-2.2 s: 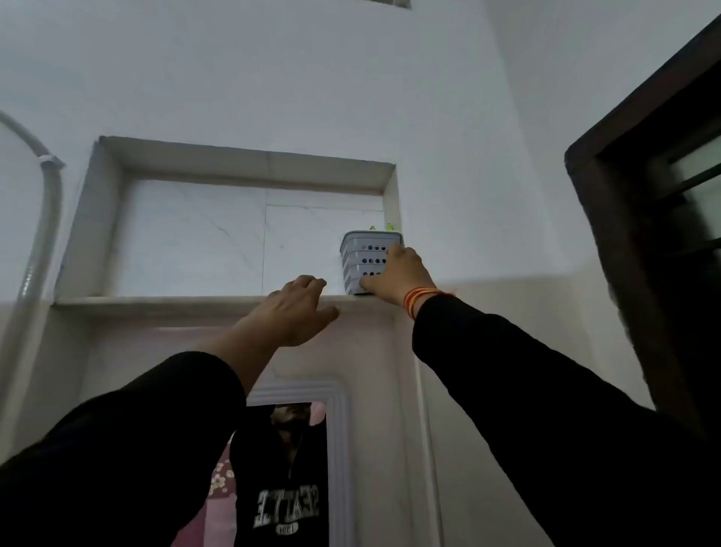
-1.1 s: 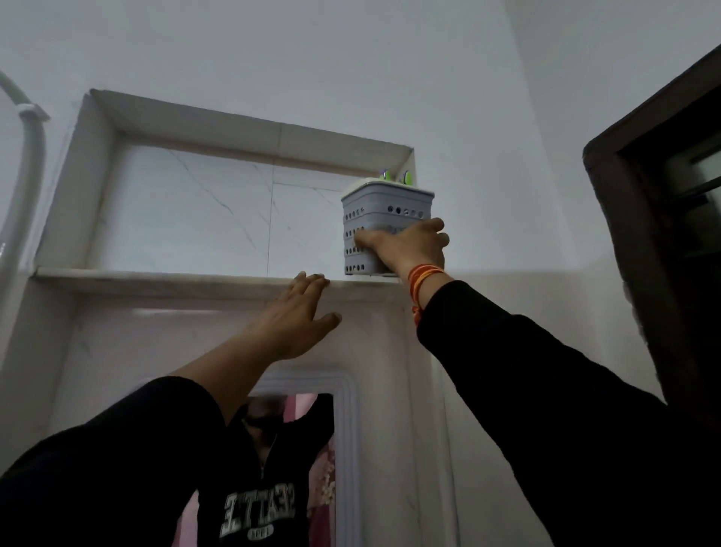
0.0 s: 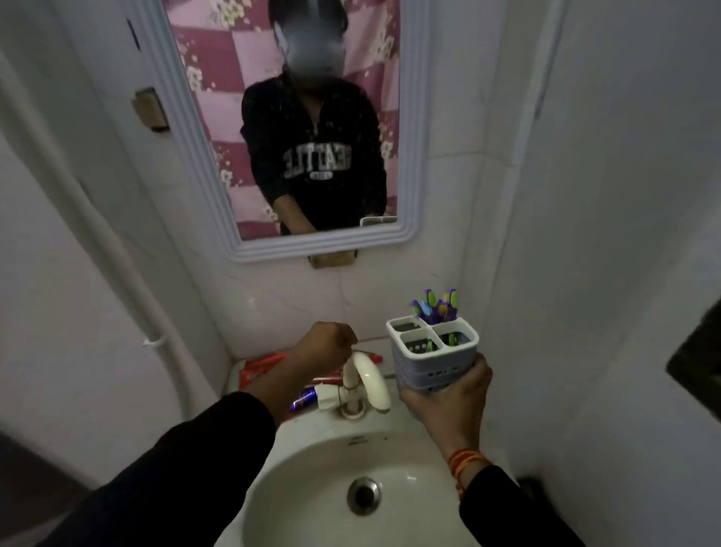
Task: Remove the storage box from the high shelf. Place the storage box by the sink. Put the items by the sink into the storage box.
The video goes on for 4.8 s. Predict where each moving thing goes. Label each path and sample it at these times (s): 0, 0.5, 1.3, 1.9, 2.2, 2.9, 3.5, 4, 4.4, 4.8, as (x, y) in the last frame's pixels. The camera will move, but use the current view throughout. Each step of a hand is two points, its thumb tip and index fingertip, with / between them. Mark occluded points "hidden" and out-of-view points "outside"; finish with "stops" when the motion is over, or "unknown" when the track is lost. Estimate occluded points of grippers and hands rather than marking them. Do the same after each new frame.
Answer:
grey four-compartment storage box: (433, 352) (418, 382) (414, 383) (417, 389) (415, 382) (415, 382) (415, 383) (414, 377) (416, 382) (420, 391)
red toothpaste tube: (371, 358) (361, 352) (378, 336) (438, 381) (431, 383) stops
red toothpaste tube: hidden hidden (340, 356) (338, 359) (337, 361) (380, 318) (406, 389) (406, 389) (406, 389) hidden
red toothpaste tube: (328, 380) (328, 380) (328, 380) (328, 380) (328, 380) (328, 380) (328, 380) (334, 366) (377, 334) (404, 385)
left hand: (345, 351)/(352, 346) (347, 349)/(349, 345) (382, 338)/(375, 323) (431, 348)/(426, 351) (343, 353)/(349, 345) (390, 312)/(379, 309) (390, 323)/(387, 326) (336, 368)/(327, 364) (378, 335)/(374, 324) (416, 373)/(405, 363)
right hand: (399, 391)/(462, 352) (385, 426)/(442, 377) (409, 421)/(423, 383) (408, 427)/(427, 381) (407, 425)/(424, 380) (408, 420)/(422, 380) (409, 420)/(423, 380) (406, 407)/(420, 377) (408, 419)/(422, 380) (408, 424)/(424, 386)

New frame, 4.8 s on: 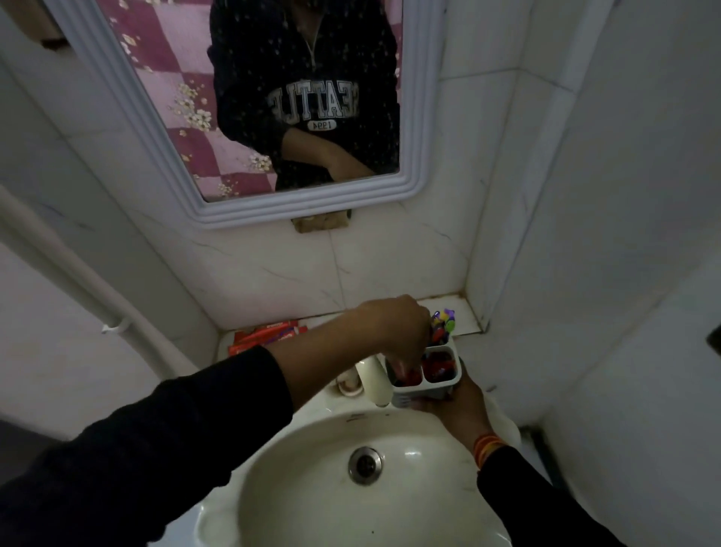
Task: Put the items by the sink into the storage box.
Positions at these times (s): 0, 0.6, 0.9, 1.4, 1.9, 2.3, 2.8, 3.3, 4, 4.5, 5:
red and blue toothpaste tube: (288, 377) (294, 378) (295, 377) (361, 297) (403, 358) (402, 365) stops
red toothpaste tube with white lettering: (267, 339) (267, 339) (267, 339) (267, 339) (273, 335) (275, 334) (280, 340) (368, 310) (394, 338) stops
red toothpaste tube: (265, 329) (265, 329) (265, 329) (265, 329) (265, 329) (265, 329) (265, 329) hidden hidden (265, 339) (354, 296)
left hand: (420, 360)/(408, 347) (294, 382)/(288, 372) (295, 391)/(290, 366) (361, 300)/(361, 276) (408, 338)/(401, 329) (301, 331)/(293, 324) (299, 350)/(292, 320) (364, 303)/(362, 276) (303, 321)/(300, 311) (282, 341)/(281, 331) (354, 298)/(355, 286)

